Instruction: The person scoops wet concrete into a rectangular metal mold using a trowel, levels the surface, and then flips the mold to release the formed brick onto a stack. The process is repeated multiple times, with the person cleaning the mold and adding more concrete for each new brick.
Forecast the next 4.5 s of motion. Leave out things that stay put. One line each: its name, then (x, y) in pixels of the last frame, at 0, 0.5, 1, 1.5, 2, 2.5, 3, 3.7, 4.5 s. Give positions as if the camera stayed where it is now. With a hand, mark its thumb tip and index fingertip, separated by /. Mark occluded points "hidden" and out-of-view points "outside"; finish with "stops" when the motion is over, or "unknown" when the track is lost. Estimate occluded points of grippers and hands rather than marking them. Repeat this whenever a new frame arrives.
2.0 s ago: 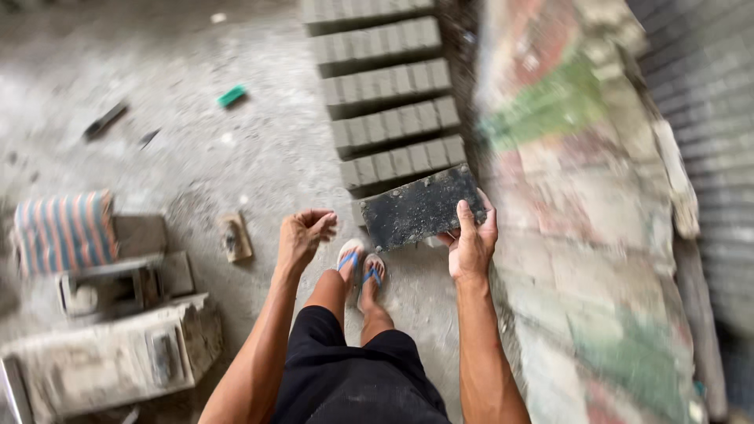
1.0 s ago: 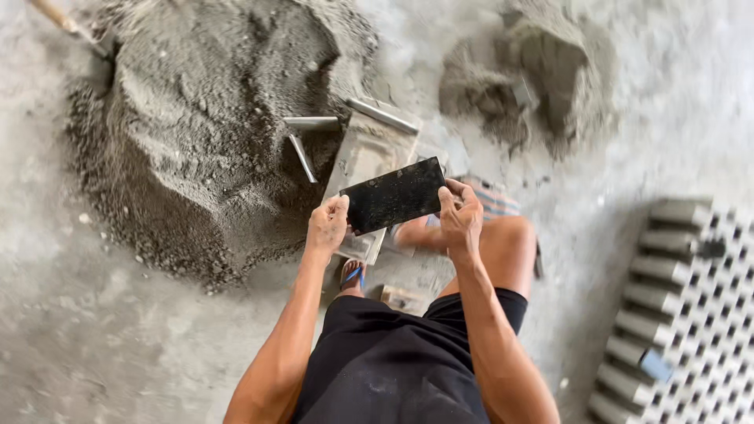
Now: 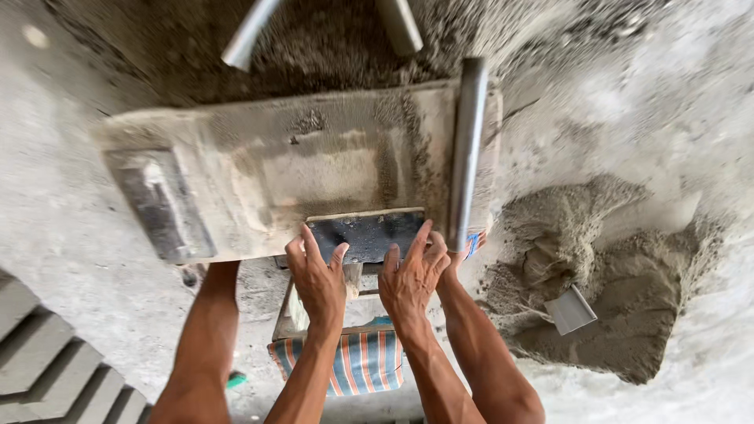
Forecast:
black rectangular base plate: (368, 237) (334, 151) (331, 199) (330, 191) stops
rectangular metal mold with handles: (352, 259) (352, 259) (352, 259) (352, 259) (352, 259) (353, 252) (330, 289) (328, 191) (328, 191)
metal scoop plate: (251, 29) (251, 29) (251, 29) (251, 29) (251, 29) (251, 29) (251, 29) (251, 29) outside
metal scoop plate: (399, 26) (399, 26) (399, 26) (399, 26) (399, 26) (399, 26) (399, 26) (399, 26) outside
left hand: (346, 250)/(305, 232) (305, 167)/(240, 133) (304, 216)/(257, 190) (280, 264)/(282, 271) (283, 252)/(269, 246) (279, 245)/(286, 250) (184, 283)/(214, 272) (135, 74)/(124, 59) outside
right hand: (396, 253)/(427, 224) (388, 164)/(415, 124) (367, 218)/(399, 190) (405, 301)/(409, 286) (413, 263)/(431, 245) (417, 240)/(421, 250) (458, 282)/(440, 285) (460, 116)/(468, 91) outside

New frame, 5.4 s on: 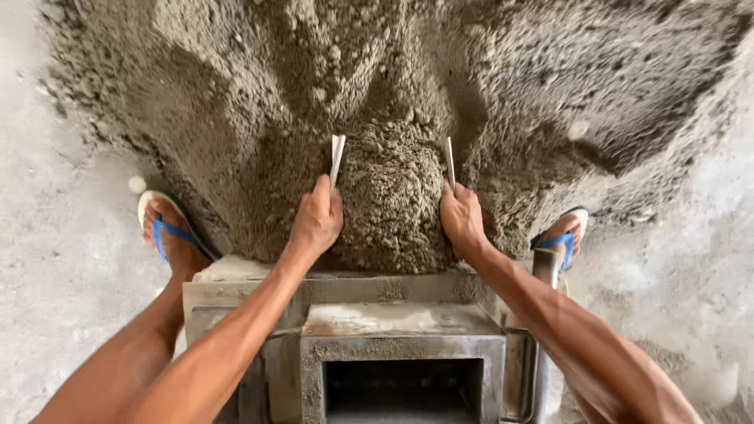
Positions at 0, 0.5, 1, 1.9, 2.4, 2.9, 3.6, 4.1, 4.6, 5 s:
metal scoop plate: (336, 168) (327, 161) (381, 230) (309, 226) (299, 283) (348, 305) (408, 297) (300, 202) (360, 143) (360, 143)
metal scoop plate: (450, 168) (512, 138) (493, 209) (452, 241) (376, 292) (463, 297) (487, 335) (526, 207) (498, 176) (477, 151)
left hand: (337, 206)/(332, 196) (327, 315)/(326, 296) outside/(340, 418) (289, 359)/(283, 324) outside outside outside (308, 278)/(292, 238) (375, 381)/(377, 367) outside
right hand: (447, 195)/(441, 212) (535, 293)/(504, 294) outside (502, 375)/(495, 364) outside/(400, 423) outside outside (532, 267)/(553, 256) outside/(472, 419) outside

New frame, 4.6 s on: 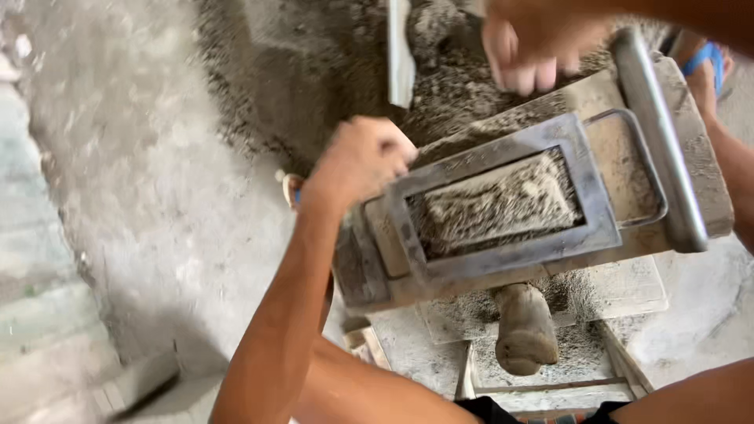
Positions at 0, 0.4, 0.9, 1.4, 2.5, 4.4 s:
metal scoop plate: (534, 1) outside stops
wooden tamper block with handle: (365, 344) (365, 344) (365, 344) (365, 344) (193, 358) (461, 178)
steel pipe: (659, 139) (659, 139) (659, 139) (659, 139) (608, 113) (521, 238)
left hand: (402, 159)/(411, 162) (423, 413)/(431, 388) outside/(355, 407) outside/(132, 405) outside/(127, 378) (433, 286)/(399, 211)
right hand: (500, 138)/(494, 149) (485, 408)/(486, 380) (376, 415)/(420, 387) outside (437, 240)/(434, 219) (469, 295)/(480, 308)

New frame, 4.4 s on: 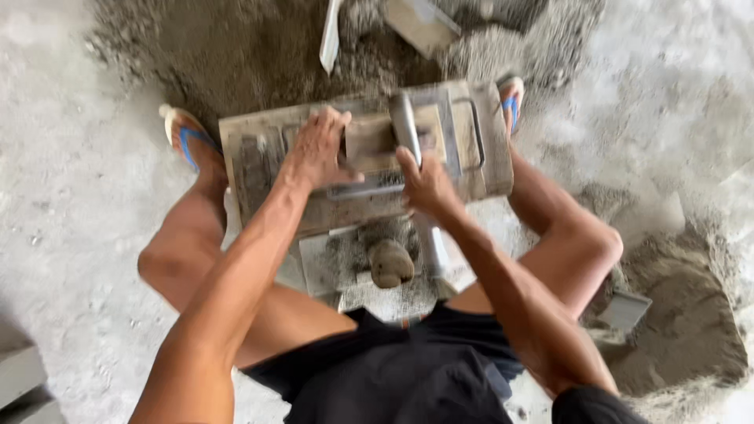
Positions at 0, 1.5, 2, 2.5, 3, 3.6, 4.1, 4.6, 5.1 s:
wooden tamper block with handle: (383, 140) (380, 161) (382, 156) (404, 151) (406, 153) (117, 356) (175, 380) (245, 327) (352, 246)
steel pipe: (418, 183) (414, 203) (422, 178) (484, 182) (456, 139) stops
left hand: (361, 199)/(349, 135) (356, 195)/(349, 135) (358, 202)/(347, 136) (414, 171)/(403, 138) (405, 168)/(392, 139) (148, 348)/(123, 341) (175, 325)/(159, 313) (382, 126)/(370, 96) (457, 161)/(435, 125)
right hand: (407, 163)/(405, 187) (412, 159)/(411, 184) (426, 167)/(421, 185) (479, 148)/(484, 171) (433, 171)/(422, 133) (137, 357)/(118, 330) (145, 346)/(118, 328) (434, 153)/(448, 125) (484, 178)/(474, 142)

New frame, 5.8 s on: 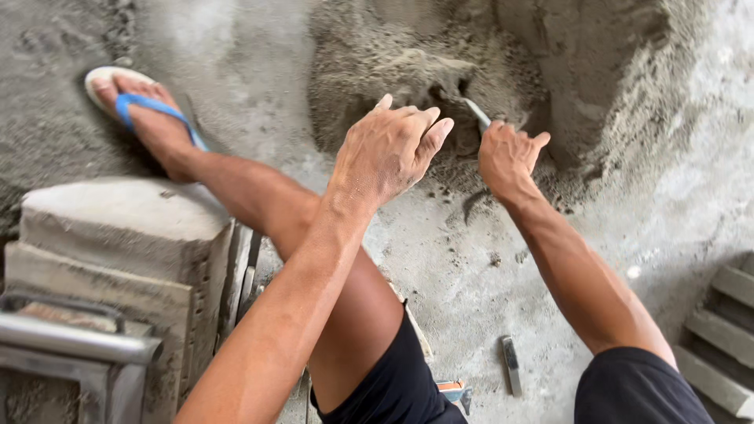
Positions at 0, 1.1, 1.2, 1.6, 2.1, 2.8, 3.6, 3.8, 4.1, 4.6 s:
wide gray metal trowel plate: (481, 117) (491, 184) (510, 175) (263, 185) outside outside outside outside outside outside
left hand: (454, 134)/(438, 119) (497, 125)/(469, 121) (474, 121)/(451, 111) (77, 297)/(77, 244) outside outside outside outside outside outside
right hand: (491, 148)/(500, 141) (481, 200)/(485, 204) (494, 196)/(507, 207) (343, 169)/(368, 174) outside outside outside outside outside outside

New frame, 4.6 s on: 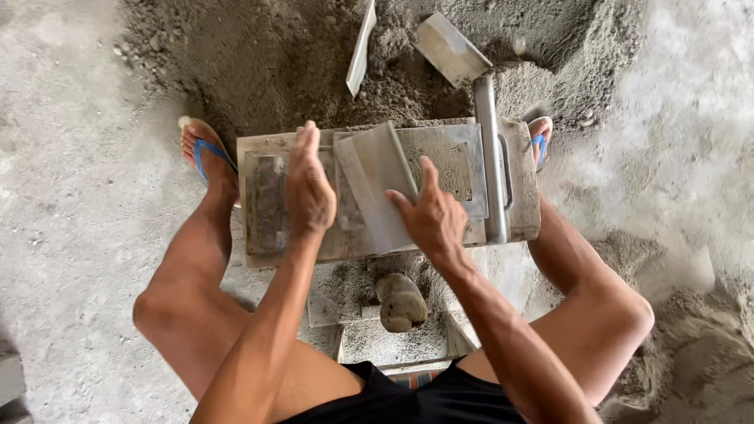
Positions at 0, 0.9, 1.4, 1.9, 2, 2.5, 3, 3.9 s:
wide gray metal trowel plate: (379, 188) (464, 149) (497, 164) (338, 183) (396, 167) outside (622, 369) hidden
left hand: (311, 160)/(316, 128) (377, 165)/(375, 135) (378, 163)/(371, 134) (310, 147)/(328, 110) (353, 136)/(371, 99) (721, 329)/(731, 313) (714, 333)/(721, 325) (286, 199)/(240, 203)
right hand: (390, 194)/(424, 163) (491, 153)/(506, 147) (507, 186)/(512, 181) (354, 205)/(352, 201) (411, 197)/(405, 193) (725, 381)/outside (628, 369)/(650, 363) (332, 212)/(328, 183)

